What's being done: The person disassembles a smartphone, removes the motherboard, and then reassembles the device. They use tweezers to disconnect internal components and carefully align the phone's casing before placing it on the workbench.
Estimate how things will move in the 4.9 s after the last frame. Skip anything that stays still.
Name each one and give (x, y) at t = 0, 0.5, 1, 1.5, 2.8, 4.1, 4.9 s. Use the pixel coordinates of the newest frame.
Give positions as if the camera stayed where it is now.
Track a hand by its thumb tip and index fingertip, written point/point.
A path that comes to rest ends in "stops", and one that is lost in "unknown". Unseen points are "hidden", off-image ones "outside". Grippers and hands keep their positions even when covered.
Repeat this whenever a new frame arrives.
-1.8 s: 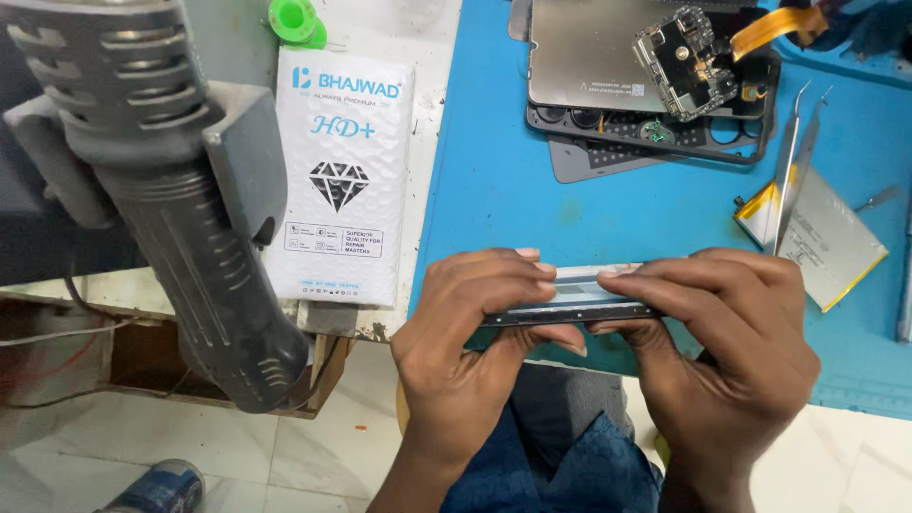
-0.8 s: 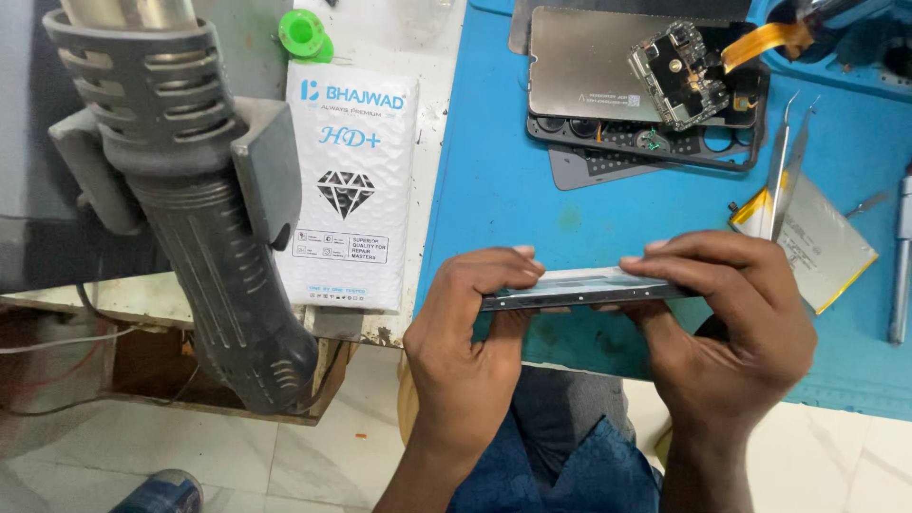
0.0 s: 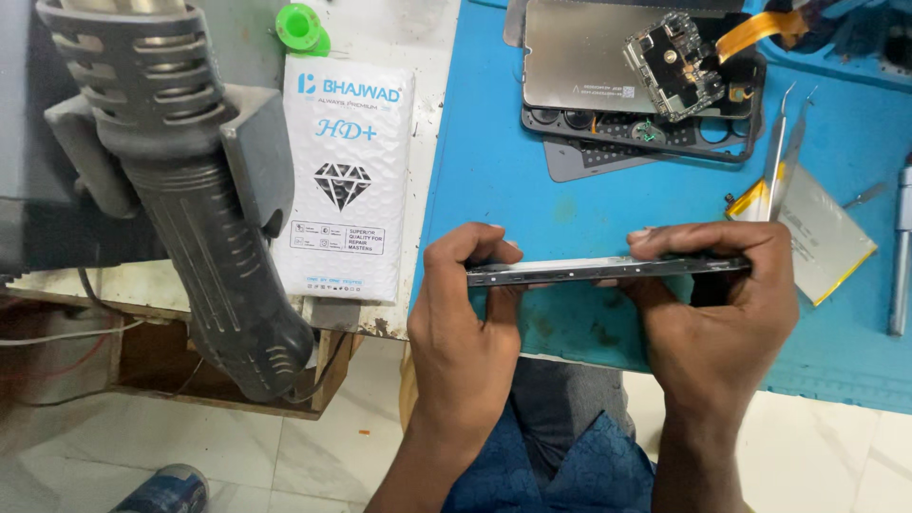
black and silver smartphone frame: (607, 269) (595, 281) (512, 347) (511, 345) (587, 298) (564, 253) (546, 269)
left hand: (512, 269)/(488, 226) (525, 279)/(481, 222) (491, 278)/(450, 167) (490, 281)/(451, 176) (571, 301)/(537, 285) (561, 474)/(465, 240) (489, 282)/(467, 243)
right hand: (617, 258)/(687, 235) (625, 274)/(687, 268) (508, 473)/(559, 402) (530, 464)/(561, 382) (625, 286)/(636, 281) (625, 321)/(634, 260) (613, 306)/(659, 208)

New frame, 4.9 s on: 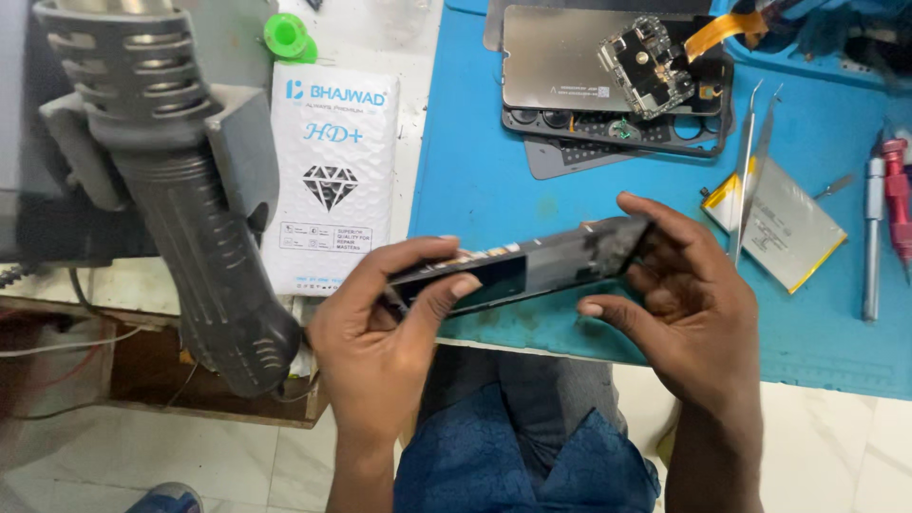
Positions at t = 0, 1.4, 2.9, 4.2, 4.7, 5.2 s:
black and silver smartphone frame: (520, 268) (563, 324) (561, 320) (568, 311) (530, 358) (487, 367)
left hand: (466, 281)/(444, 244) (539, 326)/(502, 308) (567, 336)/(519, 305) (517, 307)/(491, 298) (503, 337)/(448, 208) (455, 319)/(447, 178)
right hand: (586, 302)/(625, 208) (585, 332)/(596, 318) (618, 337)/(607, 311) (600, 300)/(616, 302) (626, 434)/(579, 360) (497, 466)/(519, 360)

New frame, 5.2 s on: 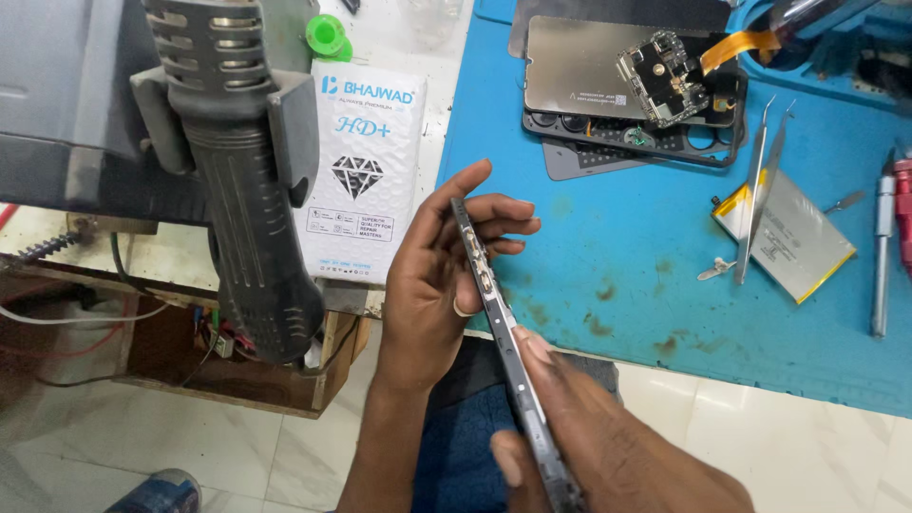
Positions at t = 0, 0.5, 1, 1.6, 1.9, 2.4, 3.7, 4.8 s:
black and silver smartphone frame: (510, 349) (516, 348) (593, 288) (591, 276) (598, 274) (594, 279) (631, 311) (650, 292)
left hand: (486, 296)/(481, 170) (470, 305)/(491, 172) (504, 274)/(507, 258) (511, 264)/(500, 245) (554, 288)/(517, 191) (542, 280)/(524, 256) (576, 291)/(586, 285) (564, 300)/(587, 259)
right hand: (513, 448)/(539, 348) (504, 460)/(548, 333) (660, 297)/(649, 275) (640, 286)/(640, 272) (637, 292)/(659, 224) (620, 270)/(614, 253) (620, 287)/(616, 291) (606, 298)/(606, 277)

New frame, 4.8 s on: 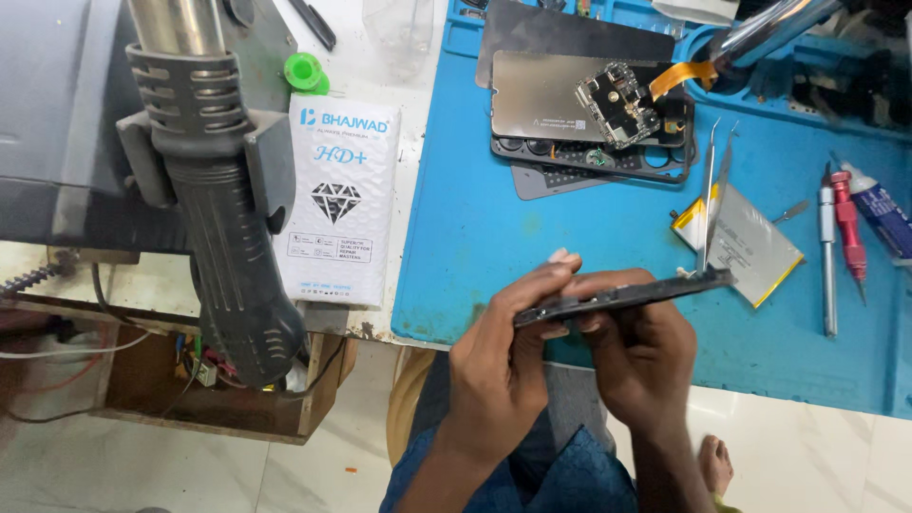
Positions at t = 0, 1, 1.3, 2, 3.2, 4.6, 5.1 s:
black and silver smartphone frame: (618, 298) (604, 282) (633, 294) (635, 324) (625, 317) (620, 285) (620, 285)
left hand: (536, 309)/(554, 269) (571, 328)/(562, 256) (589, 306)/(605, 259) (578, 323)/(590, 262) (563, 305)/(574, 287) (542, 304)/(552, 278) (530, 312)/(536, 282)
right hand: (580, 305)/(578, 285) (616, 316)/(630, 258) (641, 293)/(652, 269) (629, 319)/(634, 290) (601, 312)/(605, 306) (579, 312)/(575, 297) (579, 307)/(575, 295)

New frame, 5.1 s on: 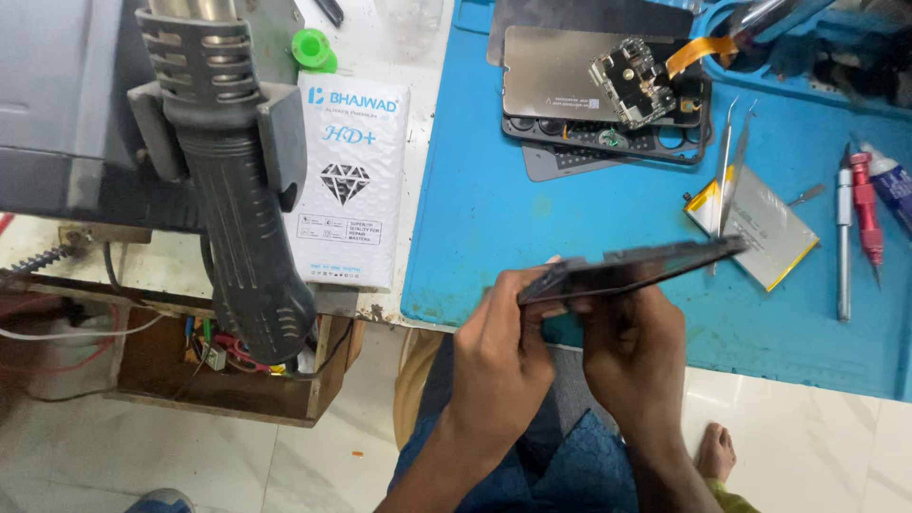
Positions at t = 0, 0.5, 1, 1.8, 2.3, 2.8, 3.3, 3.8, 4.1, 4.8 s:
black and silver smartphone frame: (630, 271) (547, 230) (534, 226) (557, 307) (559, 296) (562, 295) (565, 296) (556, 294) stops
left hand: (539, 297)/(545, 267) (537, 281)/(565, 233) (516, 288)/(551, 234) (526, 320)/(483, 228) (547, 326)/(496, 306) (556, 329)/(498, 308) (557, 324)/(497, 311) (551, 323)/(479, 281) (526, 303)/(487, 296) (480, 287)/(480, 287)
right hand: (587, 294)/(584, 282) (566, 367)/(601, 305) (544, 350)/(581, 276) (652, 311)/(655, 283) (563, 295)/(629, 289) (577, 287)/(641, 294) (583, 286)/(635, 290) (606, 280)/(631, 263) (618, 282)/(636, 271) (626, 272)/(630, 270)

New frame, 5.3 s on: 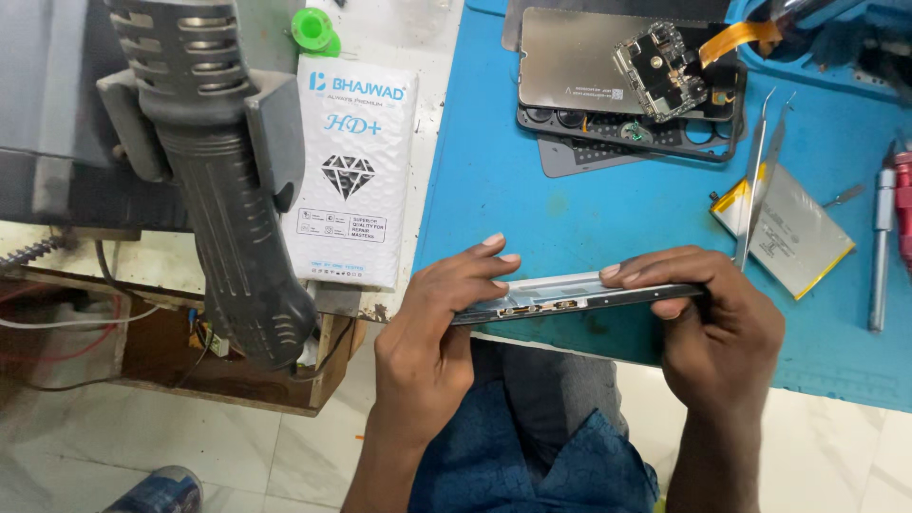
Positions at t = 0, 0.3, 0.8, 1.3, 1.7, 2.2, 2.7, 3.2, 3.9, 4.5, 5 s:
black and silver smartphone frame: (574, 298) (579, 292) (572, 345) (517, 351) (550, 339) (563, 295) (567, 292) (572, 298) (544, 306) (594, 352) (625, 278)
left hand: (464, 309)/(495, 285) (466, 299)/(489, 298) (485, 273)/(466, 194) (501, 273)/(487, 183) (470, 277)/(435, 215) (538, 290)/(496, 269) (533, 291)/(494, 276) (568, 301)/(511, 294) (585, 315)/(559, 231) (610, 332)/(580, 299) (574, 300)/(582, 253)
right hand: (656, 274)/(640, 278) (659, 259)/(645, 276) (618, 431)/(646, 369) (558, 477)/(552, 408) (581, 388)/(620, 335) (615, 299)/(632, 282) (617, 287)/(628, 277) (639, 308)/(640, 297) (628, 301)/(634, 289) (602, 304)/(605, 291) (604, 297)/(602, 274)

